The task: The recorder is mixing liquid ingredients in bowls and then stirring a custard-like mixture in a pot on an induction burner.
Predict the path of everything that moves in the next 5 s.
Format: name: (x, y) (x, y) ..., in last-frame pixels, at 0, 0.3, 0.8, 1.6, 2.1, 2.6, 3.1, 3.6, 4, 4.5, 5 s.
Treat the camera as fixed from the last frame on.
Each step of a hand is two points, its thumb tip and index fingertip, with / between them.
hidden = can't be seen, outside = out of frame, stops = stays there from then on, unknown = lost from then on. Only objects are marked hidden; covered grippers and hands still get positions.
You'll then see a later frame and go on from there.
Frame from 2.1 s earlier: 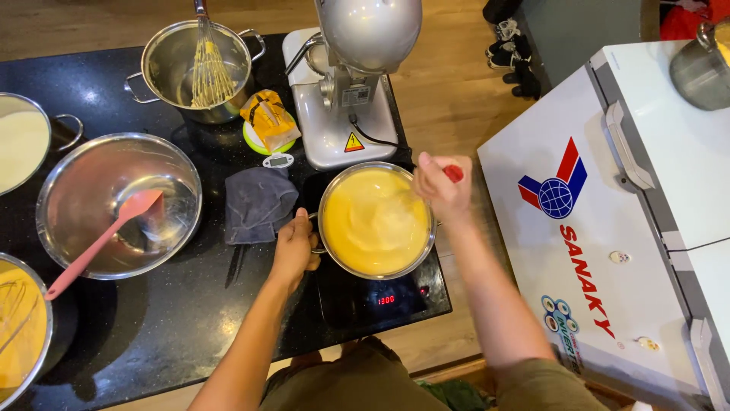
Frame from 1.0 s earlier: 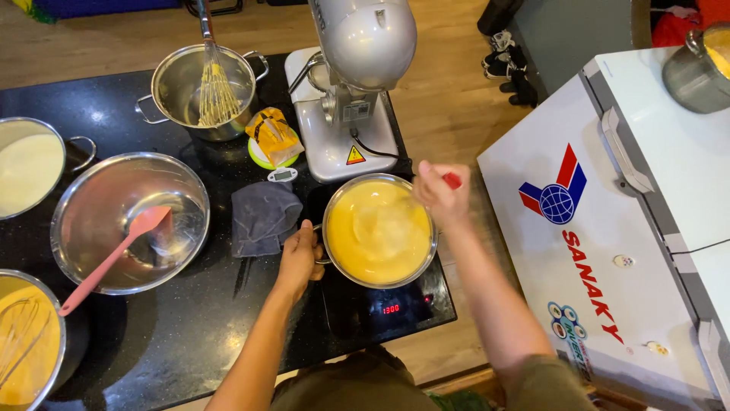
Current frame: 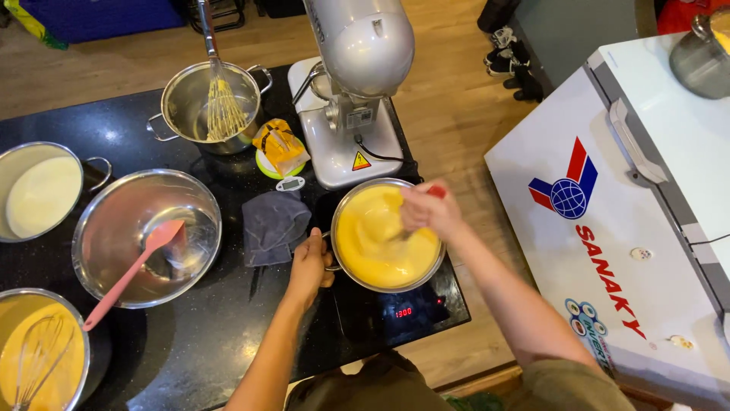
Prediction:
red-handled whisk: (413, 218) (420, 217) (418, 218) (411, 221) (407, 217) (409, 209) (419, 202) (428, 206) (407, 218) (410, 211) (426, 203)
right hand: (407, 185)/(430, 212) (409, 183)/(433, 210) (411, 184)/(432, 210) (409, 185)/(427, 213) (420, 175)/(433, 205) (428, 174)/(433, 206) (424, 171)/(438, 205) (420, 176)/(433, 204) (429, 177)/(437, 208) (436, 172)/(445, 206) (443, 168)/(452, 203)

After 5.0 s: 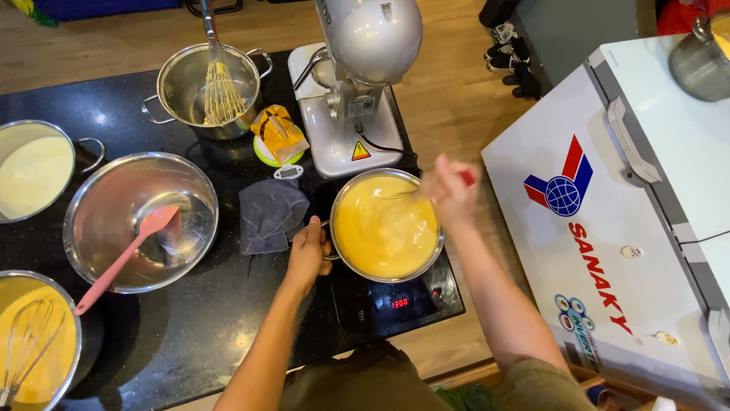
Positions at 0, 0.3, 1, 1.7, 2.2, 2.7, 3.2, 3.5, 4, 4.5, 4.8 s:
red-handled whisk: (425, 192) (411, 206) (428, 206) (409, 195) (421, 188) (432, 191) (425, 203) (429, 196) (418, 207) (405, 214) (412, 214)
right hand: (443, 157)/(452, 192) (434, 165)/(446, 198) (413, 171)/(438, 195) (434, 157)/(442, 189) (442, 147)/(449, 185) (425, 156)/(444, 190) (411, 166)/(432, 195) (417, 163)/(435, 193) (404, 170)/(428, 197) (410, 170)/(421, 201) (414, 166)/(427, 202)

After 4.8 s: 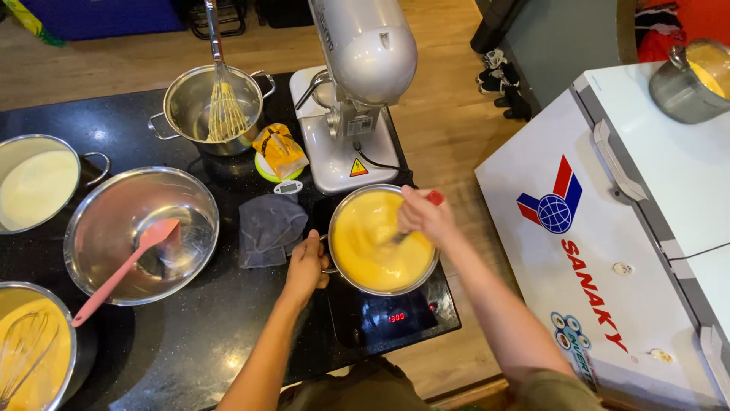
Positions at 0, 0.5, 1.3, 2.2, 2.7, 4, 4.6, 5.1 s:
red-handled whisk: (411, 225) (402, 216) (412, 204) (402, 219) (412, 205) (424, 217) (430, 211) (418, 224)
right hand: (413, 180)/(425, 214) (426, 175)/(427, 207) (429, 168)/(433, 202) (418, 177)/(423, 206) (427, 169)/(435, 203) (413, 182)/(435, 206) (419, 185)/(430, 211) (413, 183)/(432, 209)

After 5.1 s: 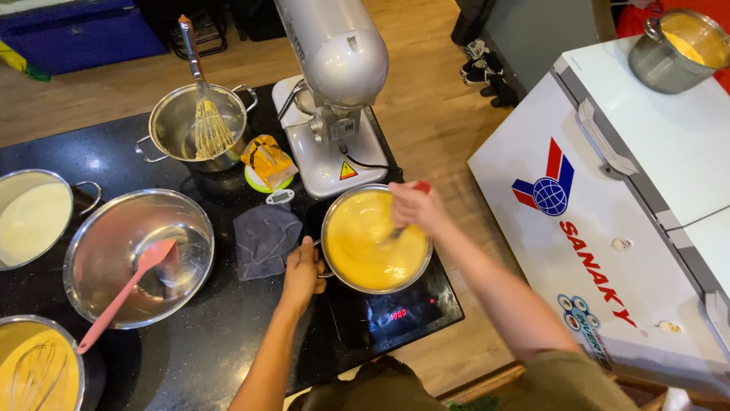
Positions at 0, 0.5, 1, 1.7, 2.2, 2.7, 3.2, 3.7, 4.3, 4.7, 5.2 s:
red-handled whisk: (405, 219) (391, 209) (402, 200) (399, 222) (387, 212) (395, 198) (414, 202) (412, 219) (407, 211) (389, 206) (406, 206)
left hand: (305, 236)/(313, 259) (304, 236)/(312, 258) (305, 236)/(311, 259) (307, 237)/(315, 261) (303, 254)/(315, 271) (335, 290)/(340, 307) (385, 339)/(367, 344) (340, 171)/(335, 179) (296, 222)/(303, 241) (296, 238)/(297, 259) (294, 239)/(300, 259)

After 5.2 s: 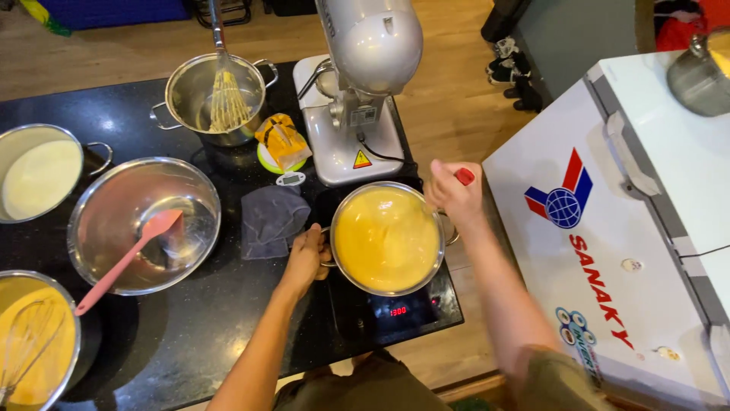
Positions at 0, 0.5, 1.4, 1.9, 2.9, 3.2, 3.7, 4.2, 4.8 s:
red-handled whisk: (436, 201) (427, 220) (437, 211) (423, 220) (432, 198) (433, 199) (441, 196) (429, 207) (432, 205)
right hand: (424, 172)/(443, 202) (424, 181)/(442, 208) (426, 178)/(450, 205) (427, 176)/(440, 207) (441, 167)/(452, 202) (450, 167)/(455, 202) (433, 169)/(449, 198) (420, 172)/(438, 198) (419, 171)/(442, 195)

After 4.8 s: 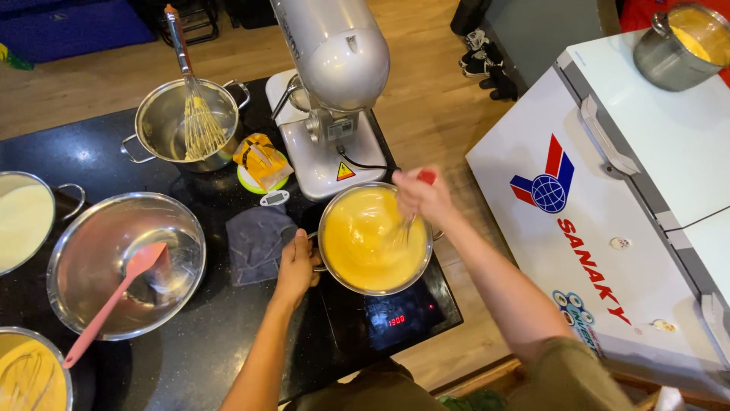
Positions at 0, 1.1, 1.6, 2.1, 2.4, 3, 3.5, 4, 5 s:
red-handled whisk: (411, 211) (401, 217) (393, 202) (411, 193) (406, 195) (402, 198) (413, 199) (412, 212) (397, 208)
right hand: (395, 179)/(419, 201) (403, 173)/(418, 202) (417, 164)/(425, 195) (396, 167)/(416, 194) (397, 166)/(417, 194) (410, 163)/(424, 196) (404, 169)/(422, 195) (400, 175)/(422, 199) (421, 164)/(430, 196)

